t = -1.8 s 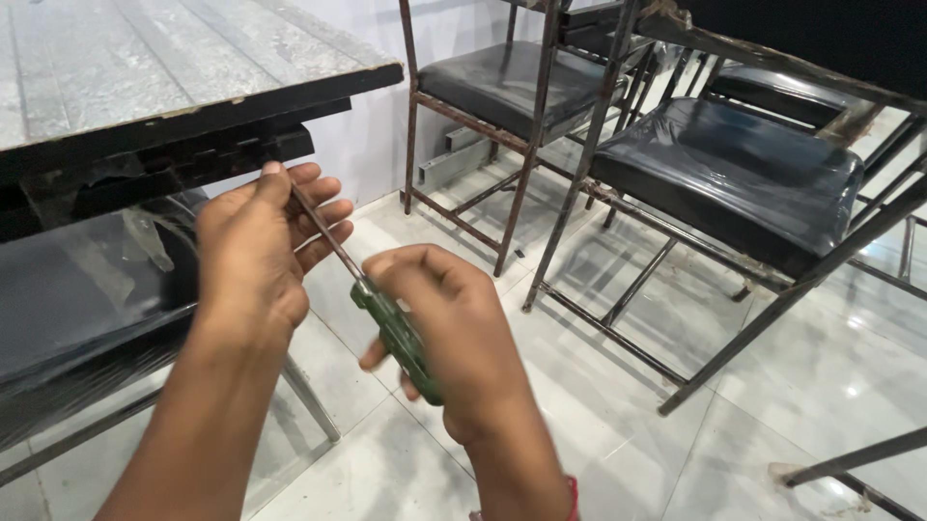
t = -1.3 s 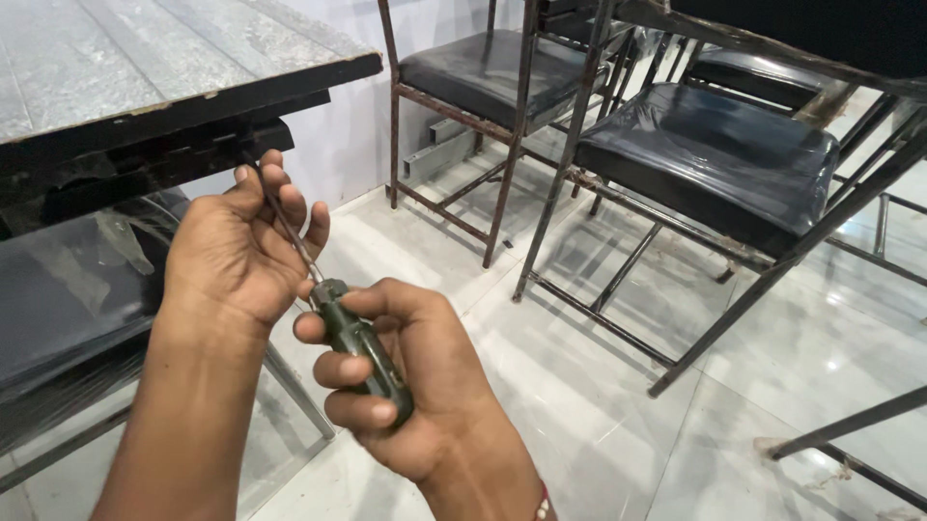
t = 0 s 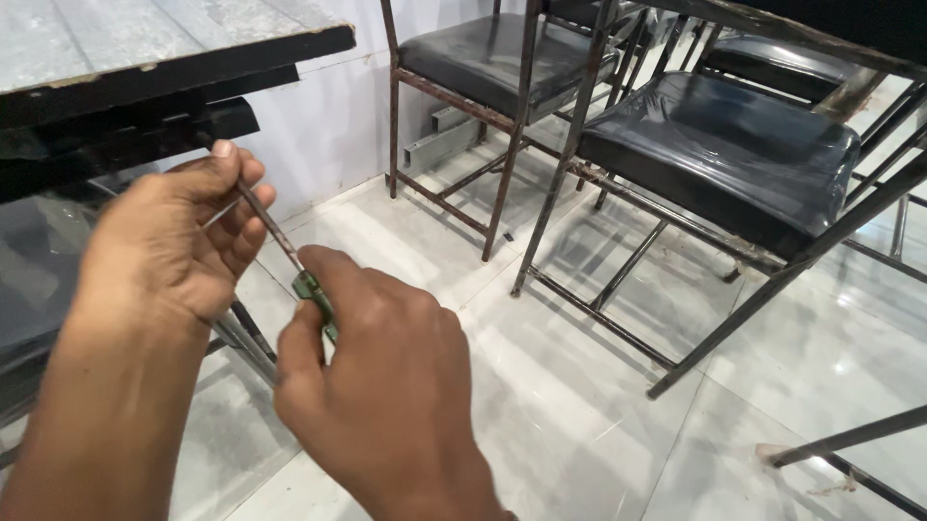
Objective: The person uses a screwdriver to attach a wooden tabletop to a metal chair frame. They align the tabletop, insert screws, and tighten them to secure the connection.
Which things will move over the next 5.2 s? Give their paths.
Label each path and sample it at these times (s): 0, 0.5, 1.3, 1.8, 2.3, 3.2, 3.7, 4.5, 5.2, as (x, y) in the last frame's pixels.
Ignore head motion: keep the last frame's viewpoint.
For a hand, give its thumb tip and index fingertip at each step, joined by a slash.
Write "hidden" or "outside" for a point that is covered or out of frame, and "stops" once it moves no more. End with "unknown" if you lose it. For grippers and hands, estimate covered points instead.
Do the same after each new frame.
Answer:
green-handled screwdriver: (306, 282) (289, 283) (290, 283) (278, 277) (285, 257) (260, 227) (216, 240) (239, 228) (302, 205)
left hand: (226, 140)/(236, 161) (199, 144)/(234, 155) (198, 153)/(223, 143) (190, 159)/(206, 143) (211, 205)/(243, 187) (185, 217)/(232, 185) (197, 200)/(198, 183) (228, 212)/(225, 172) (260, 198)/(220, 183)
right hand: (327, 294)/(341, 266) (320, 308)/(309, 298) (309, 308)/(296, 287) (318, 283)/(264, 288) (326, 269)/(286, 272) (297, 272)/(311, 288) (220, 307)/(251, 250) (230, 336)/(254, 264) (347, 250)/(329, 222)

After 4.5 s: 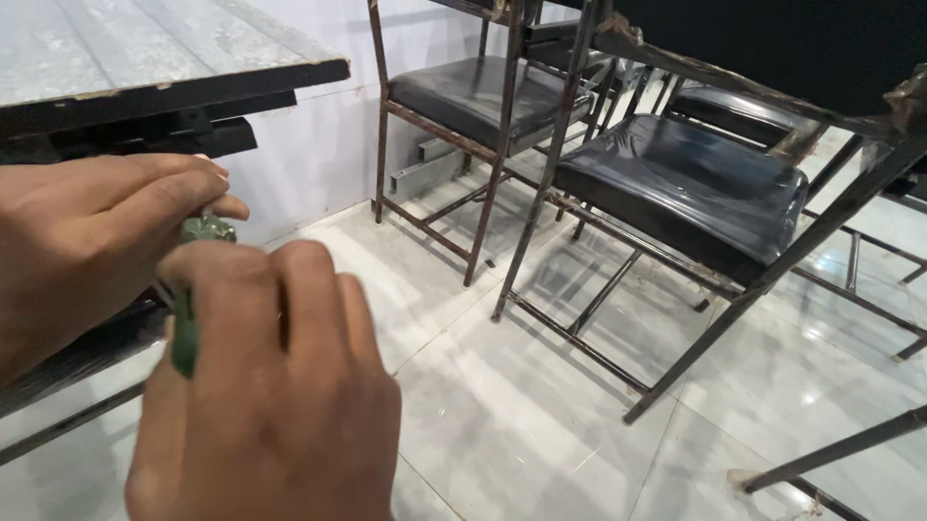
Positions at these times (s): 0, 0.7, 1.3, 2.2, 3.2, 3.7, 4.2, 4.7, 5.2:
green-handled screwdriver: (209, 232) (276, 214) (253, 236) (277, 264) (253, 320) (285, 324) (279, 323) (328, 300) (326, 268)
left hand: (209, 218)/(208, 180) (244, 207)/(206, 191) (214, 233)/(234, 195) (230, 227)/(197, 219) (230, 252)/(222, 242) (216, 210)/(191, 199) (189, 200)/(188, 200) (35, 92)/outside outside
right hand: (176, 330)/(206, 262) (303, 256)/(287, 228) (227, 243)/(292, 203) (293, 269)/(297, 250) (250, 334)/(204, 347) (262, 352)/(287, 357) (281, 356)/(297, 314) (323, 333)/(326, 290) (326, 299)/(326, 263)

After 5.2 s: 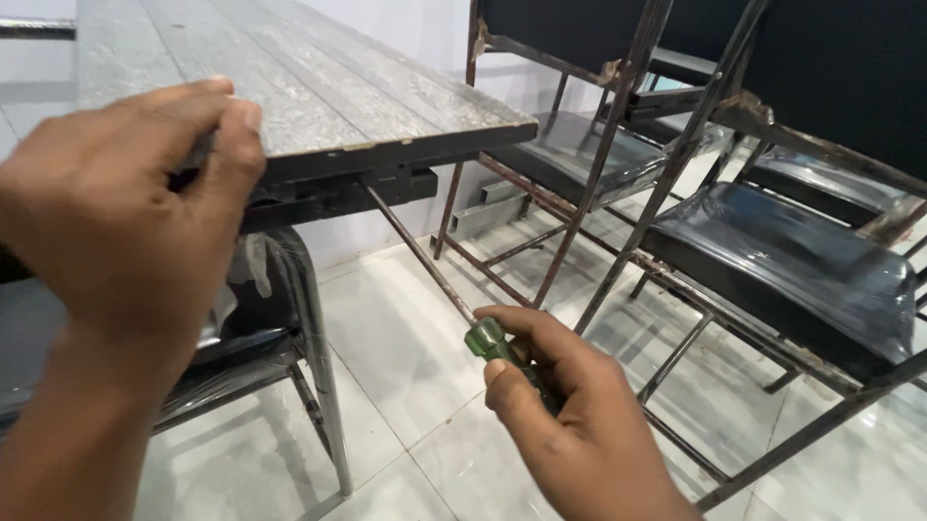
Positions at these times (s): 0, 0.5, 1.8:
green-handled screwdriver: (484, 337) (479, 349) (436, 342)
left hand: (246, 127)/(231, 134) (255, 136)/(255, 138) (264, 150)/(258, 164)
right hand: (489, 371)/(478, 331) (489, 374)/(474, 342) (447, 361)/(420, 354)

